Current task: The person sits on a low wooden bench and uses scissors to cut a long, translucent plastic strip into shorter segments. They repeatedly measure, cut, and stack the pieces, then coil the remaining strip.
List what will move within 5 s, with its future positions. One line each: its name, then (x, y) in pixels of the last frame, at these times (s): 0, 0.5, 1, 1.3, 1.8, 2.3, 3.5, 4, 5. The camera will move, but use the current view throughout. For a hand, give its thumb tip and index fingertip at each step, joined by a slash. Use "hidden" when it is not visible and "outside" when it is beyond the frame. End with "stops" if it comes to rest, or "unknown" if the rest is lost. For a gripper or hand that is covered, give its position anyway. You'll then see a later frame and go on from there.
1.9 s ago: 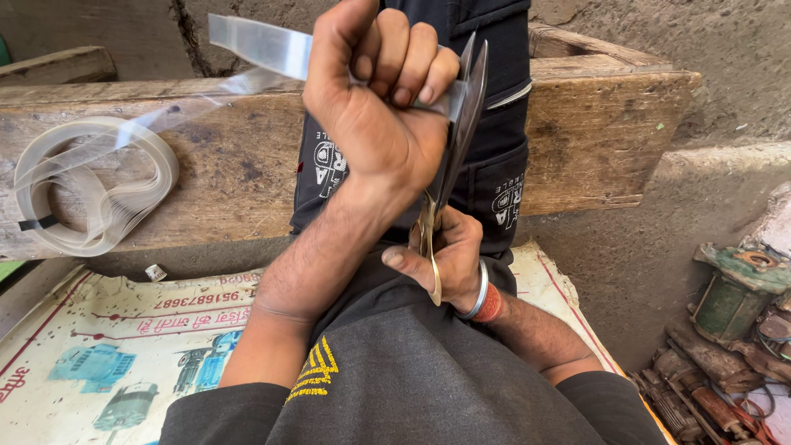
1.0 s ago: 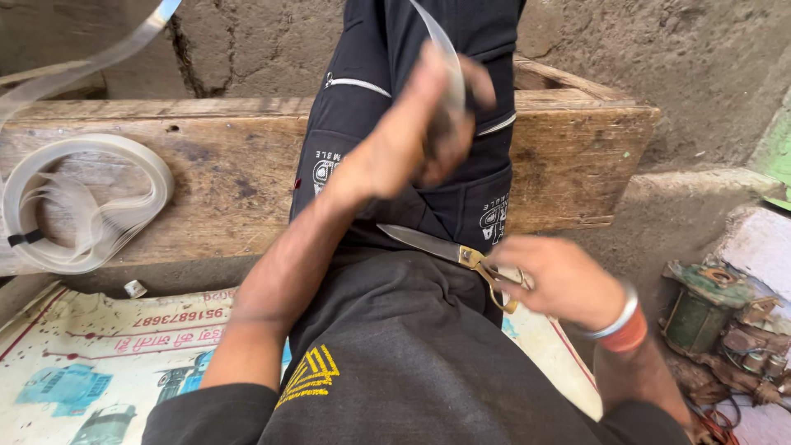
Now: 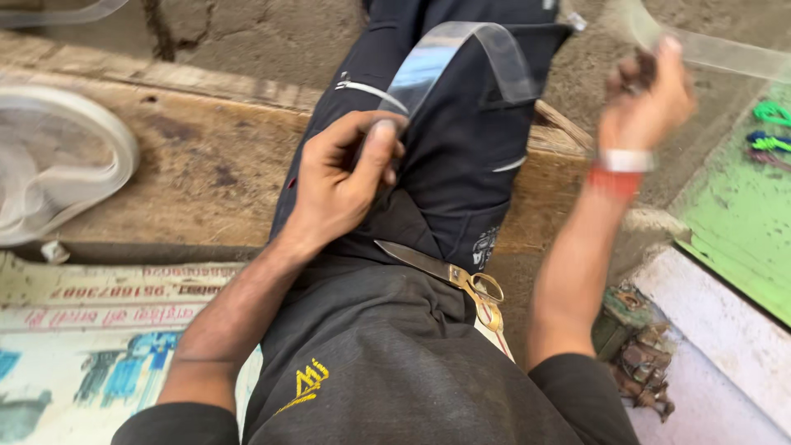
long translucent plastic strip with coiled end: (68, 16) (77, 22) (80, 23) outside (32, 404) (154, 348) (154, 323) (87, 388) outside
short translucent plastic strip: (439, 49) (546, 226) (538, 239) (545, 232) (449, 155) (493, 179) (442, 232) (398, 235) (457, 236)
short translucent plastic strip: (704, 49) outside outside outside outside hidden hidden hidden hidden
left hand: (398, 139)/(411, 133) (490, 262)/(489, 230) (43, 15)/outside (121, 14)/outside (393, 269)/(377, 224) (360, 238)/(350, 208) (376, 161)/(418, 120) (383, 184)/(433, 162) (452, 258)/(468, 192)
right hand: (668, 53)/(649, 57) (585, 207)/(547, 174) (549, 219)/(529, 213) (527, 216)/(508, 209) (483, 82)/(435, 108) (463, 187)/(438, 180) (401, 294)/(403, 279) (389, 269)/(387, 265) (465, 231)/(478, 222)

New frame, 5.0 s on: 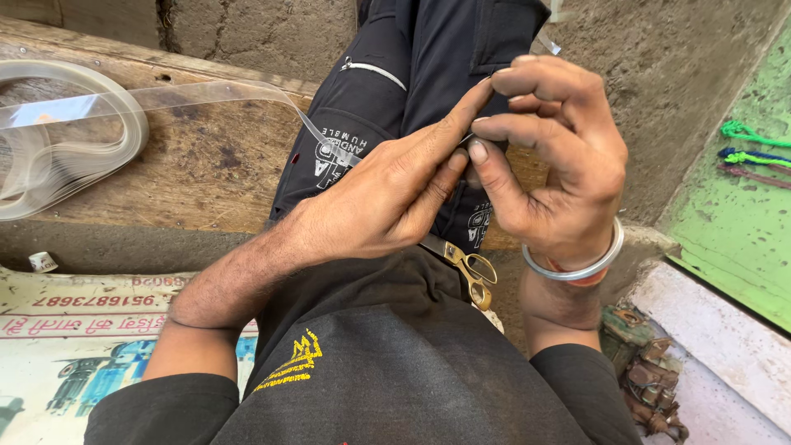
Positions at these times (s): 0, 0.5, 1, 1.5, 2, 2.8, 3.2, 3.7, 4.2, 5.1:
brass-handled scissors: (452, 253) (452, 253) (452, 253) (452, 253) (452, 253) (452, 253) (452, 253) (449, 256) (485, 315) (437, 228)
long translucent plastic strip with coiled end: (229, 90) (218, 140) (188, 185) (212, 153) (208, 132) (208, 121) (204, 124) (185, 106) (204, 95) (203, 106)
short translucent plastic strip: (467, 138) (442, 130) (431, 104) (435, 101) (410, 100) (322, 91) (305, 96) (271, 78) (312, 50) (352, 100)
left hand: (463, 164)/(478, 84) (417, 159)/(441, 171) (440, 87)/(466, 99) outside/(411, 44) outside/(360, 31) (303, 57)/(349, 110) (338, 79)/(353, 133) (311, 53)/(332, 115) (349, 21)/(369, 90) (404, 85)/(419, 139)
right hand: (474, 138)/(486, 123) (529, 53)/(544, 43) unknown

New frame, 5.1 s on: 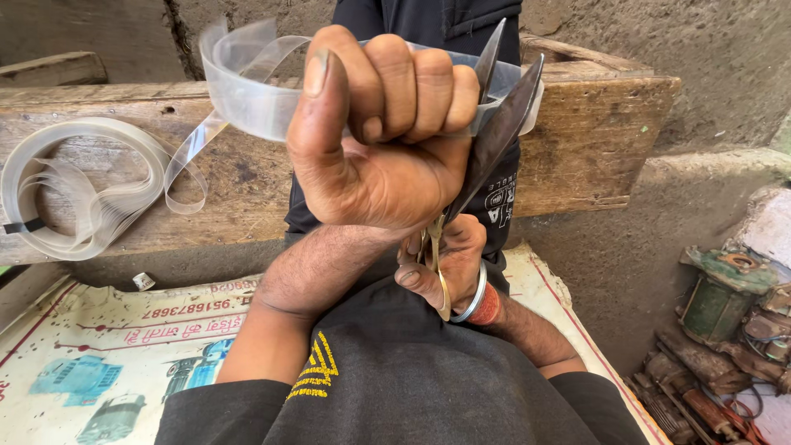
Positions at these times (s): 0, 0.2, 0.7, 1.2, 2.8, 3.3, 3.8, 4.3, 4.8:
brass-handled scissors: (445, 213) (442, 212) (441, 208) (440, 200) (483, 243) stops
long translucent plastic strip with coiled end: (208, 127) (206, 129) (203, 129) (196, 102) (179, 56) (179, 56) (179, 56) (169, 223) (269, 199)
short translucent plastic strip: (266, 111) (262, 109) (264, 109) (277, 85) (427, 66) (549, 87) (628, 83) (300, 133) outside
left hand: (315, 79)/(367, 132) (309, 83)/(366, 135) (320, 80)/(369, 133) (329, 47)/(366, 111) (400, 152)/(397, 138) (367, 141)/(357, 117) outside (305, 208)/(272, 153) (270, 242)/(269, 226)
right hand: (403, 279)/(412, 245) (400, 280)/(411, 247) (401, 275)/(411, 248) (397, 249)/(411, 243) outside (610, 49)/(590, 32) (588, 108)/(581, 88) (296, 123)/(274, 142) outside

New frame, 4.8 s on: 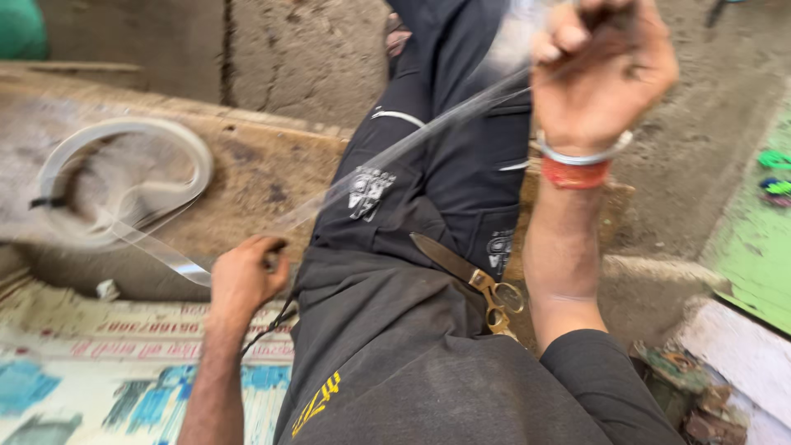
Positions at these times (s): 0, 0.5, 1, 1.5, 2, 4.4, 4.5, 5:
long translucent plastic strip with coiled end: (297, 216) (337, 165) (235, 273) (277, 237) (289, 210) (289, 223) (287, 224) (224, 268)
short translucent plastic strip: (525, 31) (576, 110) (441, 157) (434, 182) (445, 169) (493, 132) (488, 127) (433, 122)
left hand: (283, 257)/(284, 243) (286, 226)/(268, 213) (376, 79)/(434, 85) (429, 124)/(482, 136) (455, 136)/(486, 164) (471, 175)/(495, 207) (467, 172)/(496, 187) (429, 81)/(446, 115)
right hand: (646, 15)/(609, 11) (544, 198)/(514, 203) (434, 237)/(413, 234) (438, 228)/(425, 244) (462, 220)/(471, 200) (661, 88)/(673, 67) (650, 97)/(661, 73) (476, 93)/(469, 66)

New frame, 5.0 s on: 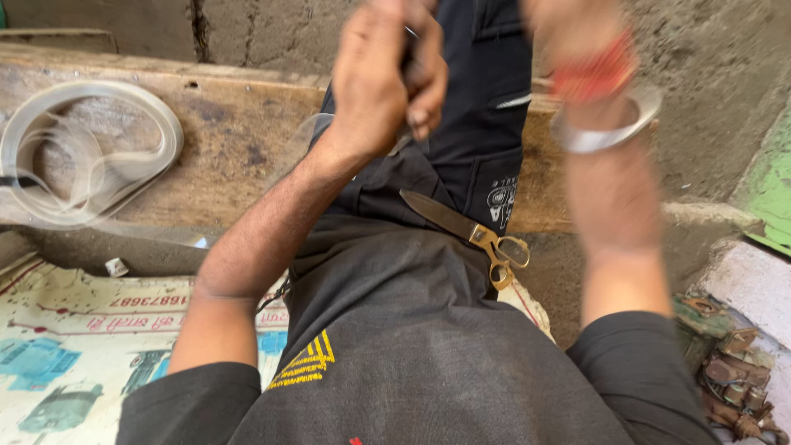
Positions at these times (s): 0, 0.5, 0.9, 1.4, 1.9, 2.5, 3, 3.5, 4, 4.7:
brass-handled scissors: (480, 235) (480, 235) (480, 235) (480, 235) (503, 266) (433, 194) (433, 177) stops
long translucent plastic strip with coiled end: (198, 241) (212, 232) (225, 228) (229, 215) (253, 165) (202, 96) (256, 61) (259, 57) (263, 55) (281, 49)
short translucent plastic strip: (408, 49) (373, 76) (297, 62) (263, 45) outside outside (261, 39) (266, 58) (278, 58) (294, 42)
left hand: outside/(423, 38) outside/(323, 30) (230, 23)/(316, 68) (230, 16)/(301, 61) outside/(316, 10) outside/(314, 49) (290, 75)/(353, 96) (312, 102)/(363, 120) (337, 101)/(374, 120) (326, 69)/(366, 97)
right hand: outside (411, 86)/(406, 70) (397, 105)/(400, 103) (507, 243)/(509, 231) (491, 300)/(517, 297) (403, 263)/(414, 240) (393, 251)/(405, 226) (392, 255)/(403, 234) (392, 255)/(403, 231) (386, 237)/(411, 236)

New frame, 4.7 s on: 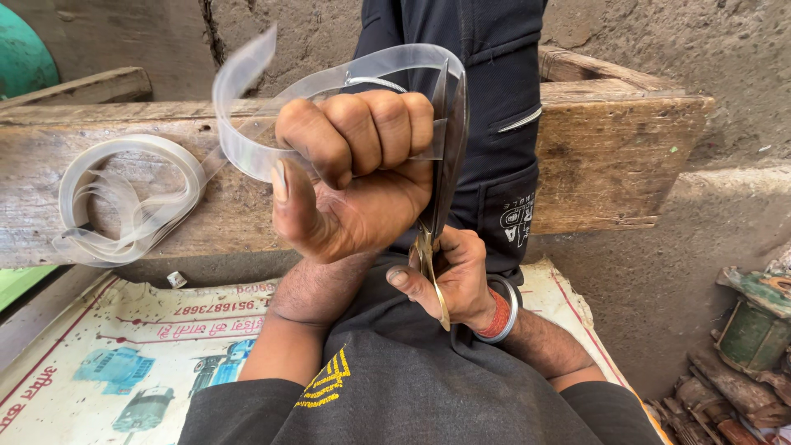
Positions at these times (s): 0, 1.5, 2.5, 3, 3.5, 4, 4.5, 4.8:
brass-handled scissors: (433, 222) (466, 271) stops
long translucent plastic strip with coiled end: (266, 111) (196, 86) (193, 83) (149, 75) (247, 228) (374, 151) (308, 107) (269, 107)
short translucent plastic strip: (247, 155) (400, 120) (601, 163) (462, 124) (456, 89) (590, 184) (495, 175) (472, 126)
left hand: (277, 186)/(337, 180) (434, 183)/(440, 193) (140, 86)/(100, 73) (193, 77)/(170, 40) (272, 226)/(264, 216) (247, 265)/(205, 223) (497, 197)/(529, 183) (457, 155)/(469, 137)
right hand: (393, 278)/(421, 269) outside (574, 171)/(559, 170) (444, 154)/(417, 151) outside (683, 86)/(618, 92) (479, 197)/(458, 207) (471, 172)/(444, 162)

